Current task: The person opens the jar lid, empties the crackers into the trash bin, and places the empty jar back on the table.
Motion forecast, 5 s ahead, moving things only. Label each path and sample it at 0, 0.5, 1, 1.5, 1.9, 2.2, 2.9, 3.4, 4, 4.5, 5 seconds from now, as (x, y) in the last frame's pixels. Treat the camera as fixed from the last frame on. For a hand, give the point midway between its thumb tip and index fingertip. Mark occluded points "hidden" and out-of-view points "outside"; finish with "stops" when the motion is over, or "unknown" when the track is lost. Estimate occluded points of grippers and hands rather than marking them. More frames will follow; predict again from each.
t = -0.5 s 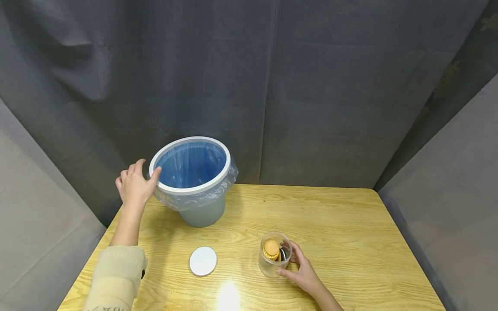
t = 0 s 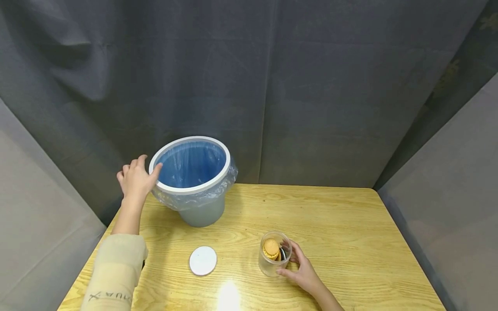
clear plastic jar: (275, 254) (275, 254) (275, 254) (275, 254) (275, 254) (275, 254) (275, 254) (273, 255) (275, 252) (275, 240) (274, 224)
stack of round crackers: (273, 251) (273, 251) (273, 251) (273, 251) (273, 251) (273, 251) (273, 250) (272, 251) (274, 246) (274, 234) (274, 220)

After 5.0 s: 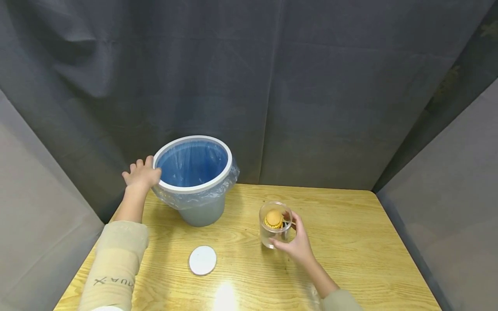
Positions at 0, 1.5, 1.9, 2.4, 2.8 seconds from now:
clear plastic jar: (275, 225) (264, 190) (260, 182) (257, 172) (253, 166)
stack of round crackers: (275, 220) (264, 188) (261, 182) (260, 173) (256, 170)
right hand: (285, 222) (273, 192) (270, 184) (268, 174) (265, 168)

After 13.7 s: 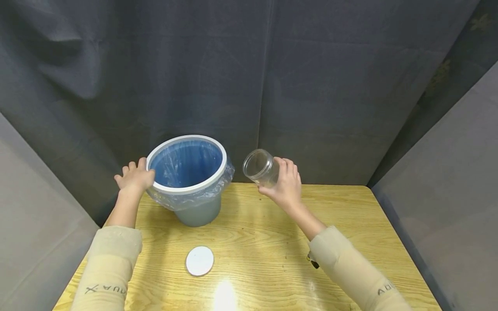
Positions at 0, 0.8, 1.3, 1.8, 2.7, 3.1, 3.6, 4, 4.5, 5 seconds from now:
clear plastic jar: hidden (272, 182) (279, 191) (286, 200) (297, 219) (300, 227) (307, 231) (311, 234) (314, 237) (316, 240)

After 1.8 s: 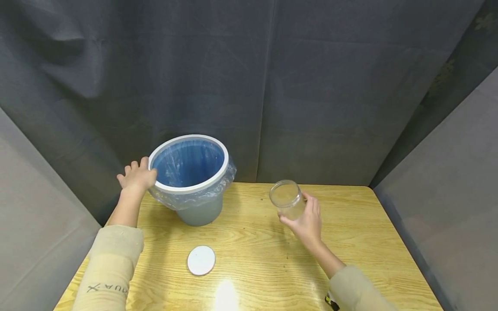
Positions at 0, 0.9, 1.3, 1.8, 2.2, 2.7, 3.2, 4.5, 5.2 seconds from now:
clear plastic jar: (288, 200) (299, 219) (302, 227) (309, 232) (312, 234) (316, 237) (318, 240) (323, 246) (323, 246)
right hand: (297, 203) (307, 221) (310, 228) (316, 233) (319, 235) (322, 237) (325, 240) (329, 247) unknown

